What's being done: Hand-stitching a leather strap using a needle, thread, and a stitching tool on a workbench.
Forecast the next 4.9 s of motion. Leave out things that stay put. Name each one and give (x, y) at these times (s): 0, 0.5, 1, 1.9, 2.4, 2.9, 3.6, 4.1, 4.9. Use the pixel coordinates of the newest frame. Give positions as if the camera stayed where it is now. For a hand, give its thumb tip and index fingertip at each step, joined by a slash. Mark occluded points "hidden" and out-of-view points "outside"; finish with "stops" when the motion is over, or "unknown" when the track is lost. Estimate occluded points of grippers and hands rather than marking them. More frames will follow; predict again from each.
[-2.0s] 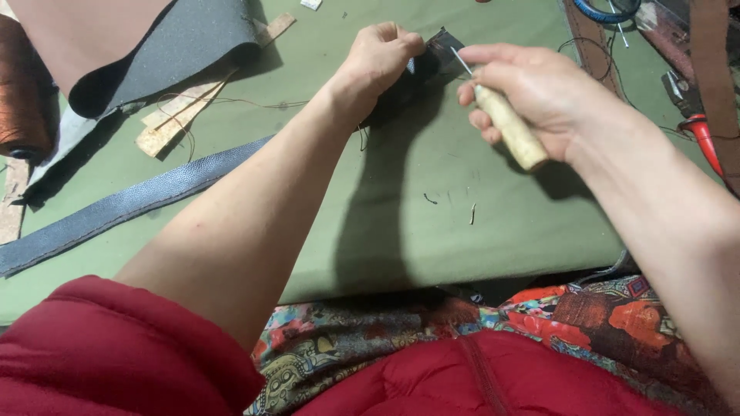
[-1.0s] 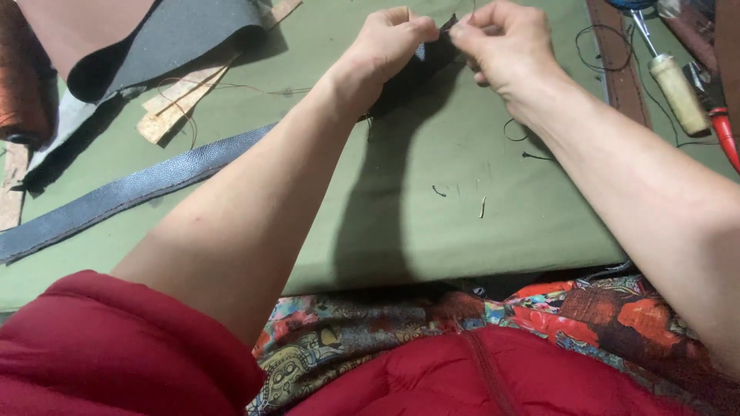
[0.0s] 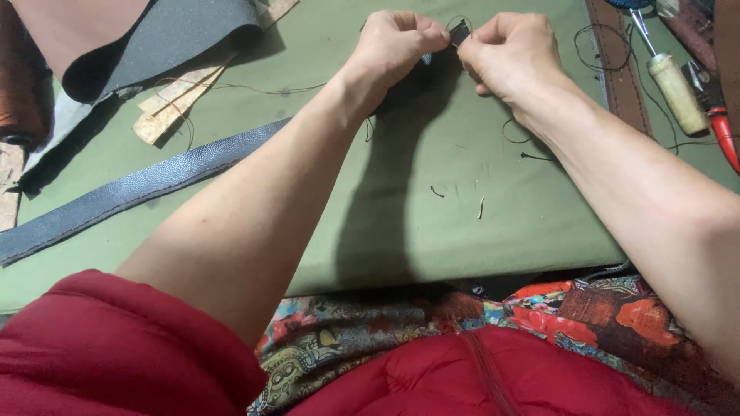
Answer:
black leather strap: (237, 147) (238, 147) (239, 147) (241, 147) (231, 146) (163, 170) (265, 141) (315, 121) (197, 157)
brown stitching thread: (458, 27) (458, 46) (452, 41) (508, 29) (516, 68) (462, 26) (398, 44) (366, 67) (267, 93)
left hand: (448, 37)/(444, 42) (445, 41)/(443, 43) (444, 43)/(442, 44) (441, 41)/(441, 45) (444, 41)/(440, 48) (446, 42)/(437, 44) (362, 46)/(358, 52) (416, 26)/(421, 24) (434, 45)/(437, 53)
right hand: (469, 58)/(464, 54) (478, 26)/(472, 37) (467, 46)/(464, 53) (703, 5)/(715, 19) outside/(650, 17) (468, 39)/(464, 43) (469, 46)/(466, 41) (468, 44)/(466, 39) (450, 52)/(467, 43)

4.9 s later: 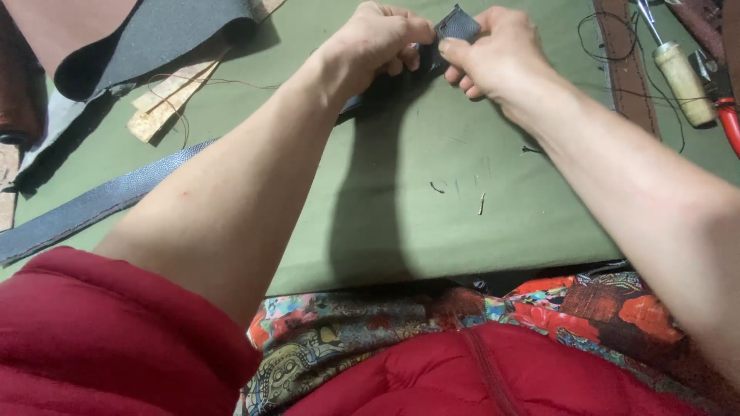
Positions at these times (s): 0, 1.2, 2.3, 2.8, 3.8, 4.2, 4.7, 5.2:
black leather strap: (191, 153) (194, 151) (244, 134) (335, 97) (170, 161) (187, 153) (194, 151) (189, 155)
brown stitching thread: (260, 87) (260, 87) (334, 49) (457, 80) (453, 81) (447, 82) (442, 65) (475, 63)
left hand: (430, 35)/(433, 43) (436, 50)/(425, 36) (428, 23)/(425, 26) (420, 16)/(417, 28) (438, 24)/(434, 33) (434, 18)/(428, 33) stops
right hand: (447, 42)/(465, 32) (443, 9)/(455, 12) (472, 8)/(466, 6) (471, 8)/(465, 4) (468, 2)/(459, 8) (468, 6)/(466, 21) (445, 62)/(448, 64) (481, 41)/(482, 47)

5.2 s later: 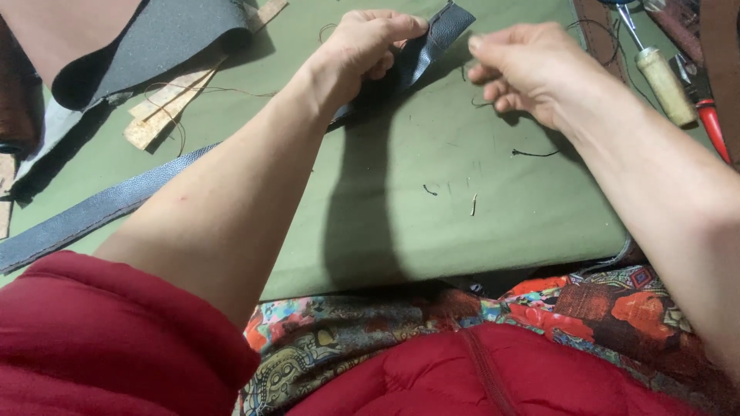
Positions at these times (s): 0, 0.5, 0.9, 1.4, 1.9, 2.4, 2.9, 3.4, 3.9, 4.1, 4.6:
black leather strap: (187, 162) (321, 119) (323, 118) (180, 161) (196, 157) (185, 163) (188, 160) (196, 157) (205, 156) (205, 155) (308, 126)
wooden-handled stitching awl: (659, 74) (659, 74) (659, 74) (659, 74) (659, 74) (659, 74) (668, 87) (673, 93) (481, 94) (481, 81) (504, 108)
brown stitching thread: (466, 69) (437, 44) (438, 42) (442, 45) (460, 53) (467, 54) (493, 87) (493, 87) (493, 87) (493, 87) (418, 47)
left hand: (424, 27)/(416, 40) (416, 41)/(419, 43) (410, 43)/(416, 48) (433, 34)/(430, 39) (434, 41)/(424, 49) (413, 43)/(428, 45) (430, 49)/(427, 55) (431, 45)/(419, 51) (429, 42)/(424, 48) (425, 37)/(424, 43) (394, 32)/(391, 22)
right hand: (471, 49)/(472, 54) (452, 35)/(462, 33) (454, 37)/(464, 36) (452, 35)/(457, 41) (475, 72)/(478, 74) (491, 64)/(495, 69) (602, 44)/(599, 41) (657, 39)/(669, 34) (457, 55)/(459, 63) (462, 46)/(457, 58) (489, 71)/(485, 50)

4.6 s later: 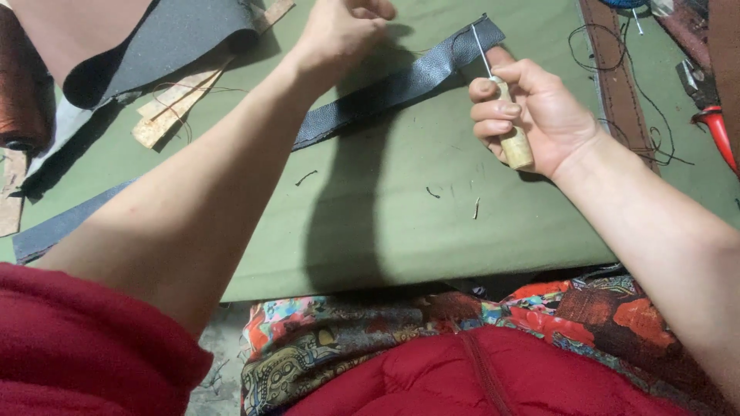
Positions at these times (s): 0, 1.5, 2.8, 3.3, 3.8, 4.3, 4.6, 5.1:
black leather strap: (312, 127) (223, 153) (225, 151) (202, 162) (209, 158) (227, 150) stops
wooden-handled stitching awl: (505, 113) (470, 121) (482, 102) (571, 85) (628, 45) (492, 100) stops
brown stitching thread: (422, 51) (292, 93) (436, 66) (511, 54) (285, 93) stops
left hand: (399, 35)/(395, 25) (445, 29)/(446, 35) (441, 35)/(439, 45) (445, 46)/(442, 46) (447, 47)/(443, 52) (446, 50)/(446, 45) stops
right hand: (492, 75)/(489, 54) (446, 75)/(435, 95) (441, 62)/(467, 33) (528, 51)/(529, 43) outside (460, 66)/(475, 39) (466, 76)/(462, 40) (465, 71)/(481, 32)

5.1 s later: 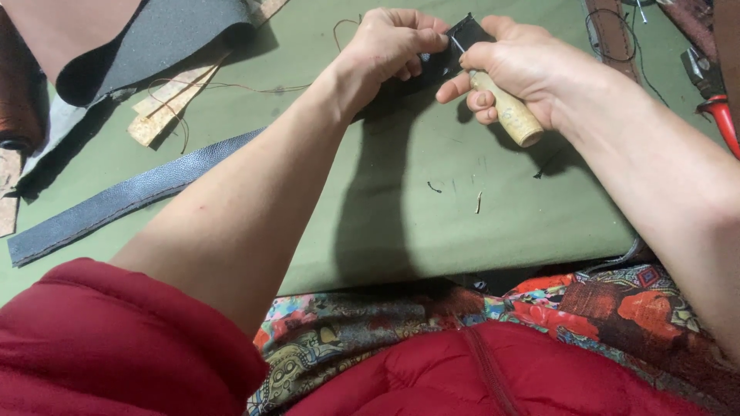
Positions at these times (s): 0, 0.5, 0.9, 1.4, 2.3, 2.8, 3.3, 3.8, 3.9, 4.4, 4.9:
black leather strap: (225, 149) (214, 151) (209, 153) (199, 154) (210, 152) (218, 150) (236, 146) (224, 147) (220, 149) (225, 148) (237, 145)
wooden-handled stitching awl: (497, 97) (495, 96) (493, 94) (492, 93) (490, 96) (516, 115) (503, 104) (503, 103) (501, 107) (488, 122) (493, 120)
left hand: (444, 40)/(447, 38) (437, 41)/(448, 37) (437, 43)/(446, 37) (437, 42)/(442, 35) (436, 43)/(444, 37) (437, 46)/(446, 41) (437, 47)/(447, 40) (437, 57)/(451, 50) (437, 59)/(452, 52) (432, 58)/(457, 52) (433, 50)/(438, 29)
right hand: (467, 63)/(483, 23) (463, 64)/(458, 38) (464, 64)/(454, 44) (464, 64)/(457, 40) (463, 64)/(455, 43) (480, 72)/outside (471, 72)/(480, 20) (468, 75)/(469, 44) (469, 77)/(459, 57) (461, 78)/(456, 53) (460, 71)/(448, 49)

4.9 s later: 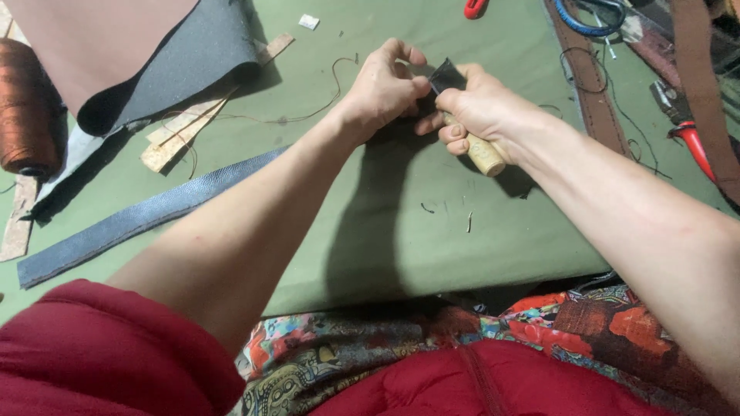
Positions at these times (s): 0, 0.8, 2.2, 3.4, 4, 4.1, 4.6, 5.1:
black leather strap: (240, 171) (248, 172) (254, 178) (346, 141) (316, 157) (310, 164) (298, 168) (292, 170)
wooden-handled stitching awl: (476, 147) (475, 136) (468, 135) (470, 142) (469, 143) (468, 149) (467, 155) (470, 115)
brown stitching thread: (312, 113) (312, 113) (312, 113) (354, 57) (445, 59) (449, 70) (451, 72) (340, 114)
left hand: (420, 86)/(424, 68) (422, 76)/(423, 80) (424, 75)/(425, 77) (415, 76)/(437, 79) (436, 69)/(446, 64) (439, 70)/(440, 76) (431, 76)/(438, 75) (423, 92)/(428, 77)
right hand: (444, 104)/(434, 85) (449, 97)/(441, 67) (442, 90)/(467, 51) (442, 97)/(457, 75) (451, 109)/(464, 71) (451, 113)/(464, 74) (451, 116)/(467, 70) (455, 103)/(482, 51)

